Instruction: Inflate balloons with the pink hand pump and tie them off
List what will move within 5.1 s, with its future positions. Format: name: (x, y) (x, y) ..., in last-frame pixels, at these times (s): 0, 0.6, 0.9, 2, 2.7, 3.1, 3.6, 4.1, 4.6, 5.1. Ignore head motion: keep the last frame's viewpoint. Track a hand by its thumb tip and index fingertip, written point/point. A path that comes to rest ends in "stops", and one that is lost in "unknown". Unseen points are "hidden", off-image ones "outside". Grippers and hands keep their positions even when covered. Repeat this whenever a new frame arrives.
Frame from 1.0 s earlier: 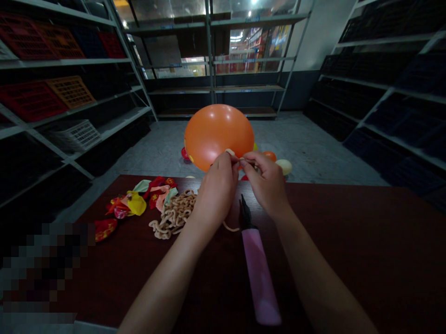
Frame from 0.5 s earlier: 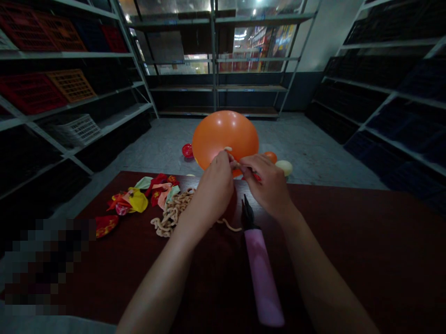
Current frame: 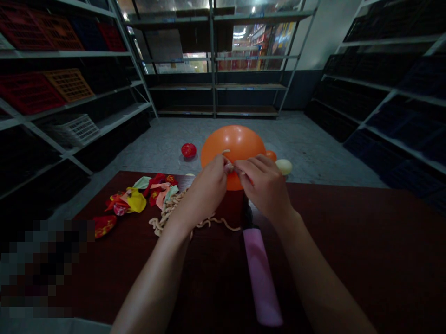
orange balloon: (233, 154) (230, 163) (222, 153) (214, 155) (217, 156) (224, 159) (225, 163) (225, 173) (224, 153) (243, 155)
short beige string: (231, 161) (241, 161) (238, 162) (237, 162) (239, 162) (238, 163) (240, 163) (239, 166) (249, 158) (232, 162)
left hand: (229, 166)/(233, 172) (238, 168)/(240, 163) (235, 166)/(233, 160) (234, 167)/(234, 165) (236, 164)/(236, 156) (235, 165)/(234, 166) (237, 167)/(237, 161) (237, 170)/(237, 170) (241, 165)/(242, 162) (228, 150)/(228, 152)
right hand: (240, 168)/(232, 170) (247, 164)/(241, 163) (244, 164)/(238, 163) (244, 165)/(235, 165) (246, 163)/(239, 165) (246, 165)/(237, 166) (246, 166)/(239, 167) (243, 168)/(237, 169) (248, 160)/(245, 163) (238, 173)/(236, 180)

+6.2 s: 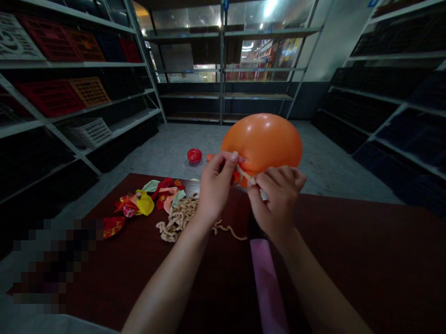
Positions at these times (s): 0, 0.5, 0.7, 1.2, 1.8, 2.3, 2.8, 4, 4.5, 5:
orange balloon: (262, 148) (258, 159) (258, 159) (264, 128) (204, 197) stops
short beige string: (243, 173) (233, 176) (232, 177) (254, 157) hidden hidden hidden hidden hidden hidden
pink hand pump: (266, 276) (266, 276) (266, 276) (266, 276) (266, 276) (268, 281) (268, 284) (265, 320) (266, 323) outside
yellow balloon with printed patch: (144, 203) (144, 203) (144, 203) (144, 203) (144, 203) (144, 203) (144, 203) (200, 239) (230, 236) (237, 273)
left hand: (239, 154)/(244, 164) (223, 153)/(230, 162) (220, 155)/(228, 163) (243, 148)/(248, 151) (224, 177)/(226, 170) (171, 226)/(172, 216) (159, 220)/(162, 213) (187, 221)/(192, 223) (224, 247)/(225, 239) (235, 270)/(250, 274)
right hand: (253, 181)/(252, 191) (246, 187)/(245, 199) (244, 189)/(244, 201) (270, 201)/(267, 191) (275, 257)/(276, 245) (265, 276)/(272, 243) (264, 280)/(267, 247) (265, 303)/(251, 267) (257, 293)/(247, 274) (272, 310)/(251, 298)

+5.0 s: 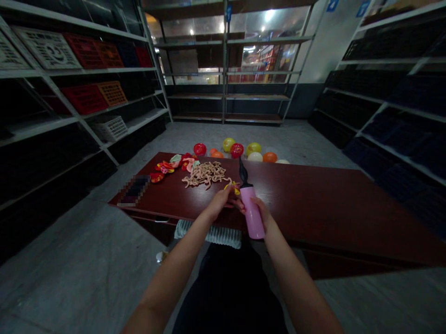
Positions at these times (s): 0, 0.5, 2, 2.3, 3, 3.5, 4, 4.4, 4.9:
pink hand pump: (251, 207) (244, 209) (244, 216) (243, 218) (229, 213) (226, 196) (241, 195) (231, 194) (235, 194)
yellow balloon with printed patch: (233, 188) (212, 172) (216, 173) (214, 175) (184, 179) (160, 174) (138, 173) (165, 183) (160, 170)
left hand: (232, 182)/(240, 191) (217, 173)/(217, 169) (226, 175)/(229, 172) (221, 176)/(226, 175) (195, 158)/(202, 176) (168, 154)/(177, 167) (163, 156)/(167, 169) (190, 165)/(195, 179) (186, 159)/(189, 165)
right hand: (249, 196)/(240, 198) (240, 203)/(232, 198) (239, 210)/(230, 203) (237, 211)/(229, 206) (217, 212)/(213, 188) (230, 204)/(234, 191) (248, 202)/(252, 196) (238, 201)/(242, 192) (243, 200)/(247, 191)

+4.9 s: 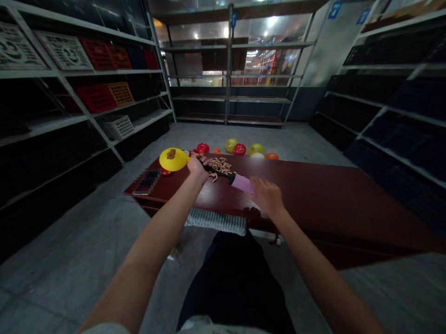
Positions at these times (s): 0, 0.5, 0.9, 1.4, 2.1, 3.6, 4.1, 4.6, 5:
pink hand pump: (241, 183) (248, 181) (248, 182) (251, 187) (259, 179) (234, 184) (246, 191) (231, 187) (241, 192)
yellow balloon with printed patch: (174, 160) (167, 160) (196, 163) (189, 166) (165, 168) (177, 155) (171, 157) (181, 157) (169, 157)
left hand: (197, 151)/(200, 156) (183, 145)/(192, 153) (214, 151)/(223, 162) (212, 157)/(212, 166) (184, 148)/(190, 159) (195, 146)/(201, 158) (189, 151)/(193, 158) (204, 156)/(206, 164) (191, 152)/(195, 155)
right hand: (248, 189)/(252, 181) (251, 185)/(255, 178) (251, 187)/(255, 178) (259, 194)/(261, 184) (265, 187)/(267, 178) (235, 197)/(245, 189) (250, 200)/(256, 193) (232, 197)/(240, 188) (245, 201)/(249, 193)

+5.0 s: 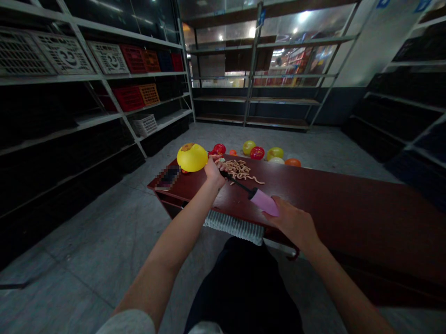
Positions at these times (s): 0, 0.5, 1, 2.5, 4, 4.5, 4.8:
pink hand pump: (262, 200) (271, 202) (252, 187) (264, 191) (260, 192) (266, 192) (267, 191)
yellow balloon with printed patch: (192, 158) (194, 160) (196, 164) (208, 160) (199, 159) (201, 155) (218, 165)
left hand: (213, 154)/(217, 158) (216, 156)/(218, 166) (219, 157)/(221, 166) (231, 160)/(231, 168) (221, 157)/(222, 165) (221, 152)/(227, 162) (239, 160)/(245, 171)
right hand: (266, 211)/(271, 202) (274, 211)/(278, 204) (256, 197)/(262, 186) (269, 198)/(272, 188) (266, 200)/(270, 190) (270, 199)/(274, 189) (270, 199)/(275, 190)

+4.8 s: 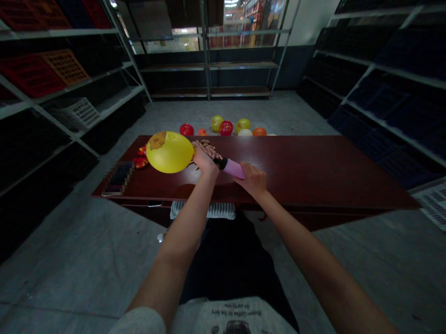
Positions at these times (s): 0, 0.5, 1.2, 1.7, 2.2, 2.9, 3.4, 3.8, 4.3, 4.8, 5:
pink hand pump: (232, 168) (228, 174) (224, 170) (233, 168) (223, 164) (222, 172) (238, 173) (233, 177) (229, 177) (242, 174) (236, 176)
yellow balloon with printed patch: (169, 152) (119, 151) (147, 138) (120, 109) (97, 125) (139, 137) (85, 137) (139, 147) (148, 158) (118, 161) (131, 153)
left hand: (195, 141)/(203, 153) (158, 142)/(155, 151) (182, 128)/(187, 143) (159, 111)/(162, 122) (133, 110)/(148, 131) (176, 134)/(177, 144) (130, 122)/(143, 141) (179, 135)/(186, 153) (181, 148)/(180, 156) (153, 140)/(163, 154) (171, 141)/(181, 157)
right hand: (235, 175)/(239, 165) (235, 182)/(239, 169) (223, 182)/(230, 168) (237, 181)/(243, 163) (226, 173)/(231, 156) (226, 182)/(230, 165) (241, 183)/(245, 166) (236, 185)/(239, 169) (237, 186)/(239, 170) (243, 184)/(245, 167) (237, 186)/(238, 168)

